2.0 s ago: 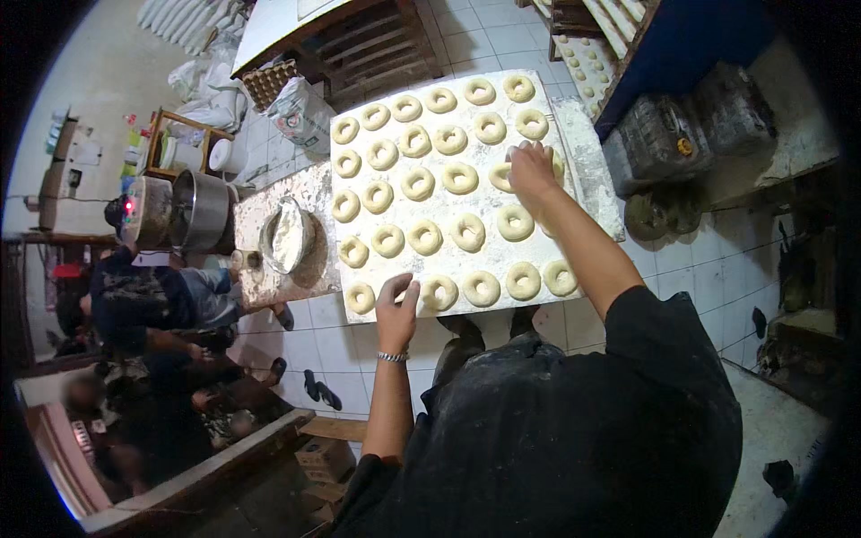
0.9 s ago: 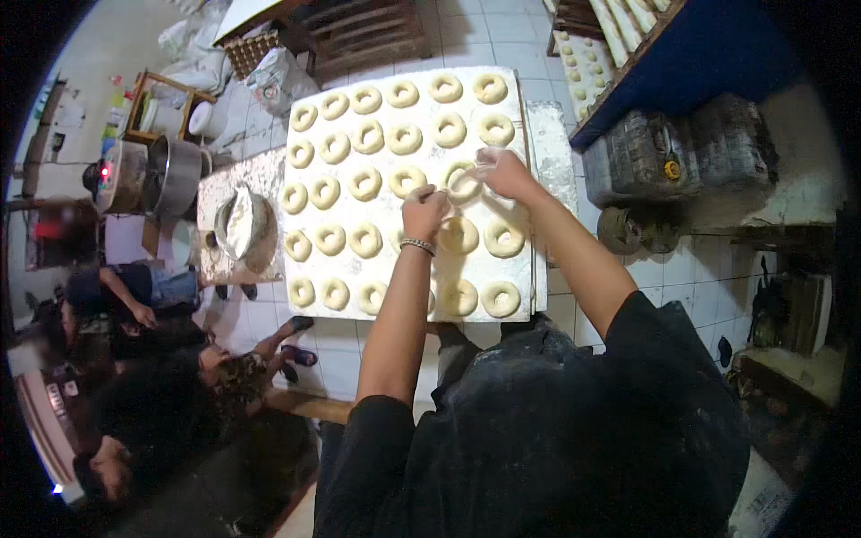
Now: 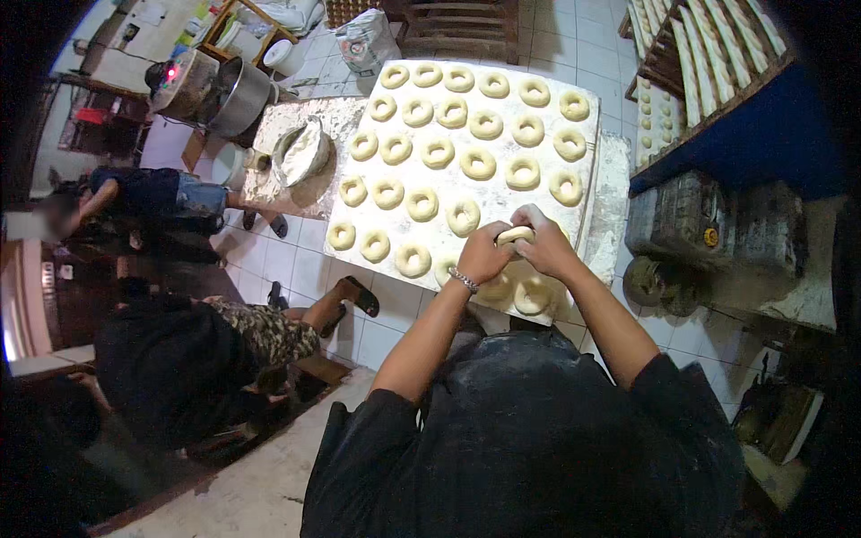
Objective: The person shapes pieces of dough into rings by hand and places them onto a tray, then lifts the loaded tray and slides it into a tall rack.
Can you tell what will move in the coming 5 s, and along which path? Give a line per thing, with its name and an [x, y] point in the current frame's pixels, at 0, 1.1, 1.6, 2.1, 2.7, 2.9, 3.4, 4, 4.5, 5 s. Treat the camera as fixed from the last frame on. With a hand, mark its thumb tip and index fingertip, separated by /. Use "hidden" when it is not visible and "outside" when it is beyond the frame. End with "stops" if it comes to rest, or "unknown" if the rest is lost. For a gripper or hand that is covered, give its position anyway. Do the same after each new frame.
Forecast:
pale dough ring: [492, 285] [492, 285] [493, 284] [501, 278] [519, 302] [520, 306] [498, 290] [508, 286] stops
left hand: [509, 242]/[505, 231] [460, 282]/[457, 277] [491, 305]/[487, 291] [491, 282]/[487, 268] [508, 282]/[512, 287] [492, 291]/[497, 294] [480, 290]/[474, 289] [455, 315]/[452, 310] [367, 345]/[367, 348] [297, 353]/[302, 351]
right hand: [514, 247]/[513, 226] [570, 266]/[579, 257] [541, 299]/[550, 285] [512, 276]/[513, 261] [528, 291]/[521, 290] [537, 295]/[534, 296] [500, 273]/[502, 254] [528, 277]/[536, 267] [394, 329]/[403, 318] [300, 276]/[305, 270]

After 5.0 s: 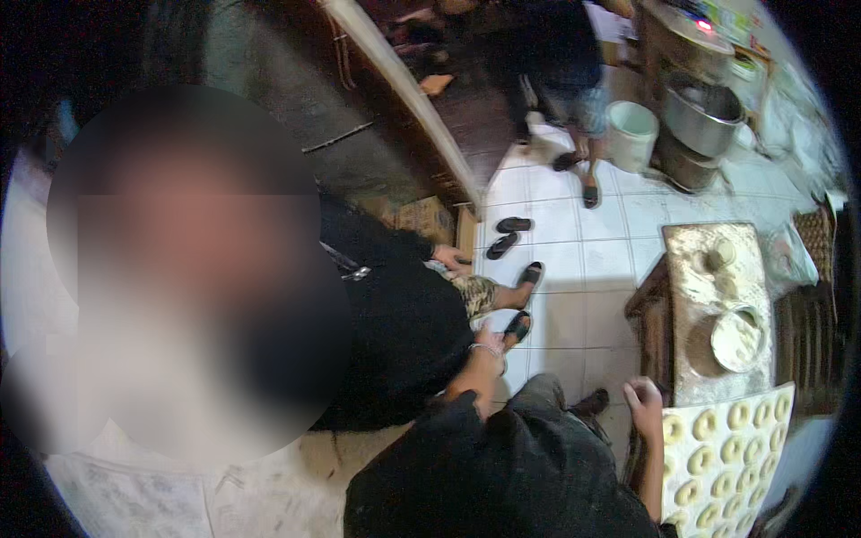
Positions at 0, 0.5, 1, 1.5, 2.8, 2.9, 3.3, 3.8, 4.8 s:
floured white tray of dough rings: [729, 471] [729, 471] [729, 471] [729, 471] [729, 471] [729, 471] [720, 488] [710, 496] hidden
left hand: [475, 333]/[476, 333] [541, 270]/[543, 275] [613, 159]/[611, 162] [647, 142]/[641, 141] [775, 465]/[771, 468] [762, 499]/[757, 502] outside outside unknown
right hand: [615, 391]/[619, 388] [625, 288]/[628, 295] [583, 308]/[579, 315] [583, 254]/[575, 256] [738, 308]/[736, 306] [749, 347]/[744, 346] [750, 358]/[744, 358] [739, 348]/[739, 348] [785, 415]/[786, 411]

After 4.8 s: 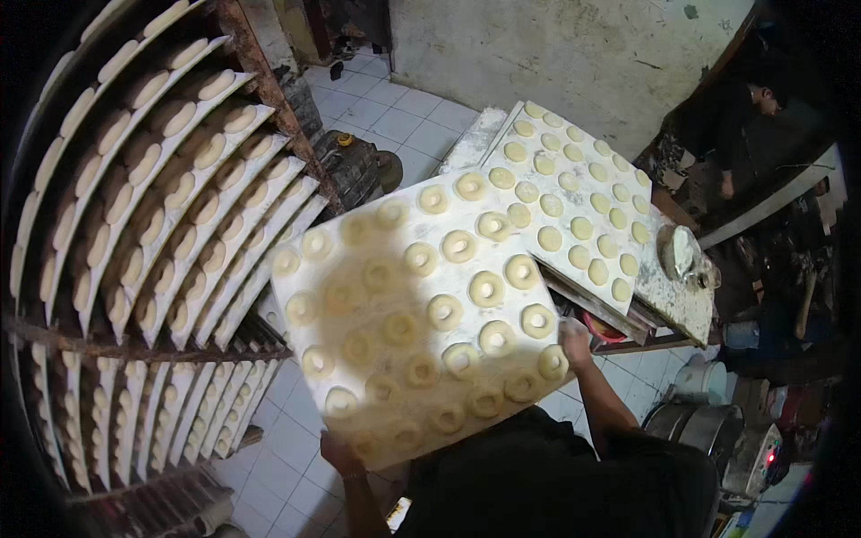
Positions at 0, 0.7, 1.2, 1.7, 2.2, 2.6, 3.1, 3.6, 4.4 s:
floured white tray of dough rings: [420, 320] [367, 339] [339, 313] [309, 277] [300, 272] [301, 274] [324, 267] hidden hidden
pale dough ring: [359, 347] [331, 371] [296, 336] hidden hidden hidden hidden hidden hidden
pale dough ring: [339, 295] [302, 344] [272, 310] hidden hidden hidden hidden hidden hidden
pale dough ring: [316, 243] [273, 322] hidden hidden hidden hidden hidden hidden hidden
left hand: [331, 432]/[331, 433] [344, 460]/[356, 458] [308, 435]/[311, 433] [237, 367]/[244, 361] [249, 378]/[245, 363] [261, 362]/[251, 371] [270, 352]/[288, 354] [421, 207]/[417, 210] [524, 128]/[526, 124]
right hand: [557, 323]/[552, 333] [472, 285]/[475, 288] [430, 262]/[433, 271] [356, 218]/[356, 225] [367, 220]/[343, 227] [356, 212]/[336, 224] [356, 263]/[359, 274] [480, 224]/[485, 229] [503, 178]/[512, 184]

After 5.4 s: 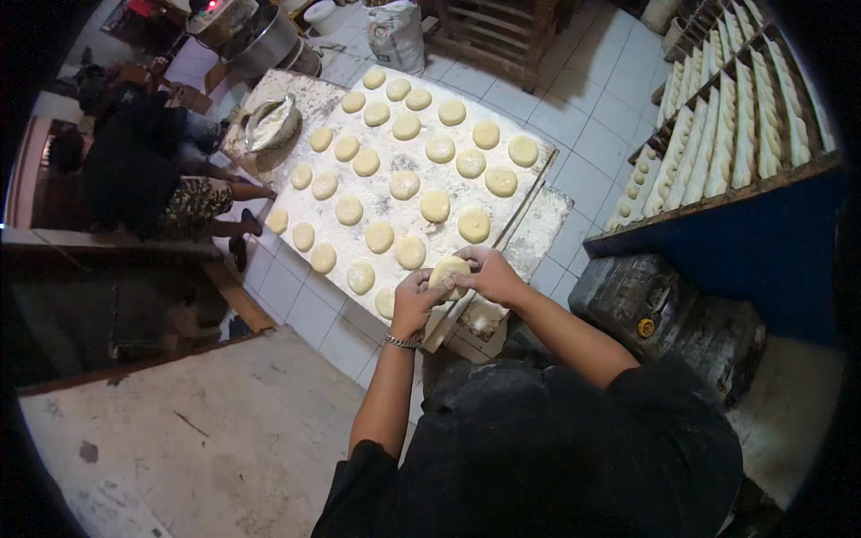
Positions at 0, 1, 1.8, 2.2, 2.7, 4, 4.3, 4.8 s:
round piece of dough: [449, 276] [432, 329] [414, 352] [420, 342] [426, 331] hidden hidden [411, 324]
round piece of dough: [387, 303] [387, 303] [387, 303] [387, 303] [387, 303] [372, 306] [386, 309] [376, 326]
left hand: [446, 280]/[440, 274] [426, 326]/[424, 321] [400, 321]/[423, 346] [399, 349]/[416, 365] [415, 337]/[419, 332] [366, 304]/[374, 291] [377, 318]/[378, 300] [373, 332]/[372, 321]
right hand: [450, 279]/[450, 263] [428, 337]/[432, 322] [413, 319]/[438, 343] [428, 340]/[432, 360] [433, 329]/[438, 317] [371, 309]/[388, 297] [376, 322]/[391, 301] [378, 334]/[382, 319]

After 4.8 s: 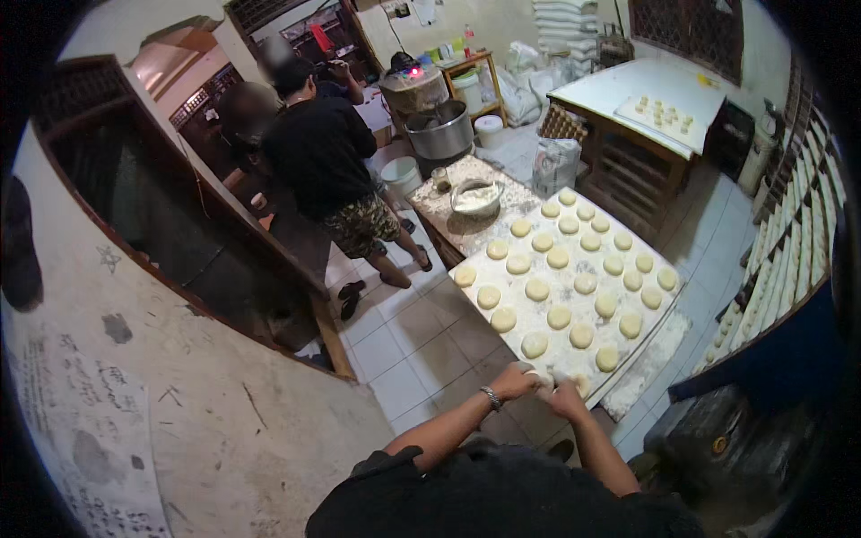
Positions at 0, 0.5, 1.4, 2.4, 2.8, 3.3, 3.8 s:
round piece of dough: [541, 381] [515, 359] [535, 384] [552, 376] [554, 363] stops
round piece of dough: [534, 344] [534, 344] [534, 344] [534, 344] [534, 344] [519, 345] [493, 348]
left hand: [538, 384]/[533, 378] [509, 337]/[512, 356] [536, 372]/[526, 398] [542, 373]/[544, 378] [517, 356]/[515, 355] [517, 342]/[512, 335] [488, 349]/[486, 340]
right hand: [541, 386]/[544, 378] [529, 348]/[520, 347] [536, 365]/[538, 387] [562, 375]/[564, 373] [587, 394]/[601, 394] [564, 364]/[582, 359] [491, 350]/[495, 341]

